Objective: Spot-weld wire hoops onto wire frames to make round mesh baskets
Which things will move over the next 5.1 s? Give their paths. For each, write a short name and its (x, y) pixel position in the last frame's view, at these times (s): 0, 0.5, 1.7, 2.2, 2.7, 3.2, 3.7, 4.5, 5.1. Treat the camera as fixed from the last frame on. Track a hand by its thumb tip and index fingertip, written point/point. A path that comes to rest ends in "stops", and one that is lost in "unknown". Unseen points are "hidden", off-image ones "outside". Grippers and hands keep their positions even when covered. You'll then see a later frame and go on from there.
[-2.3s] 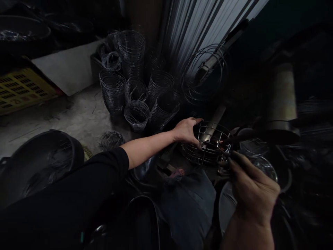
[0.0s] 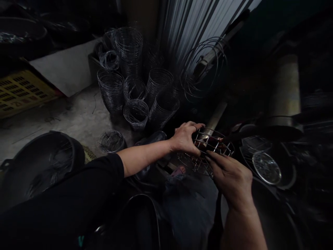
round wire mesh basket frame: (211, 150) (211, 145) (196, 166) (190, 166) (198, 163) (209, 149) (209, 145) (198, 150) (201, 160)
left hand: (201, 154)/(206, 126) (205, 145)/(208, 119) (180, 169)/(191, 140) (176, 173)/(187, 143) (187, 171)/(194, 140) (195, 155)/(203, 126) (197, 146)/(206, 122) (183, 156)/(186, 126) (193, 170)/(199, 136)

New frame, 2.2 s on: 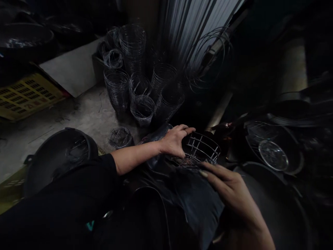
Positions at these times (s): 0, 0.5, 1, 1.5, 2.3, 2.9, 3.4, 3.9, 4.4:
round wire mesh basket frame: (200, 150) (207, 147) (218, 133) (218, 130) (207, 136) (210, 143) (220, 134) (217, 131) (217, 126)
left hand: (188, 157)/(196, 130) (198, 154)/(202, 127) (204, 140)/(211, 114) (206, 132)/(213, 110) (193, 142)/(194, 115) (203, 153)/(207, 122) (212, 140)/(216, 113) (214, 133)/(218, 110) (207, 132)/(205, 104)
right hand: (201, 171)/(195, 165) (209, 160)/(202, 154) (221, 141)/(216, 138) (225, 133)/(221, 130) (203, 159)/(197, 152) (210, 154)/(204, 148) (220, 141)/(215, 137) (224, 133)/(221, 130) (210, 154)/(215, 141)

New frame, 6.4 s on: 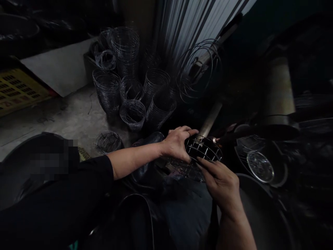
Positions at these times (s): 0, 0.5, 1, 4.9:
round wire mesh basket frame: (202, 154) (207, 153) (208, 149) (166, 192)
left hand: (191, 162)/(199, 133) (196, 159)/(204, 130) (197, 153)/(205, 127) unknown
right hand: (202, 165)/(197, 160) (206, 163)/(201, 158) (208, 156)/(203, 151) unknown

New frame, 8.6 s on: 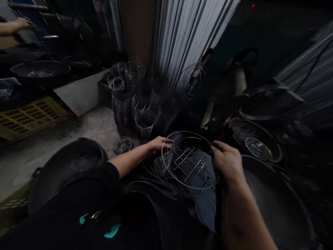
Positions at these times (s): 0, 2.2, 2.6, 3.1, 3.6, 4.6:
round wire mesh basket frame: (186, 164) (188, 169) stops
large wire hoop: (190, 160) (188, 172) (188, 172) (189, 172) (188, 172) (186, 174)
left hand: (170, 148)/(175, 143) (174, 147)/(182, 139) (181, 150)/(193, 141) (181, 150)/(192, 142) (180, 150)/(192, 143) (169, 148)/(180, 130)
right hand: (213, 148)/(213, 143) (210, 183)/(211, 175) (207, 188)/(210, 176) (212, 184)/(214, 174) (211, 179)/(212, 172) (206, 189)/(212, 175)

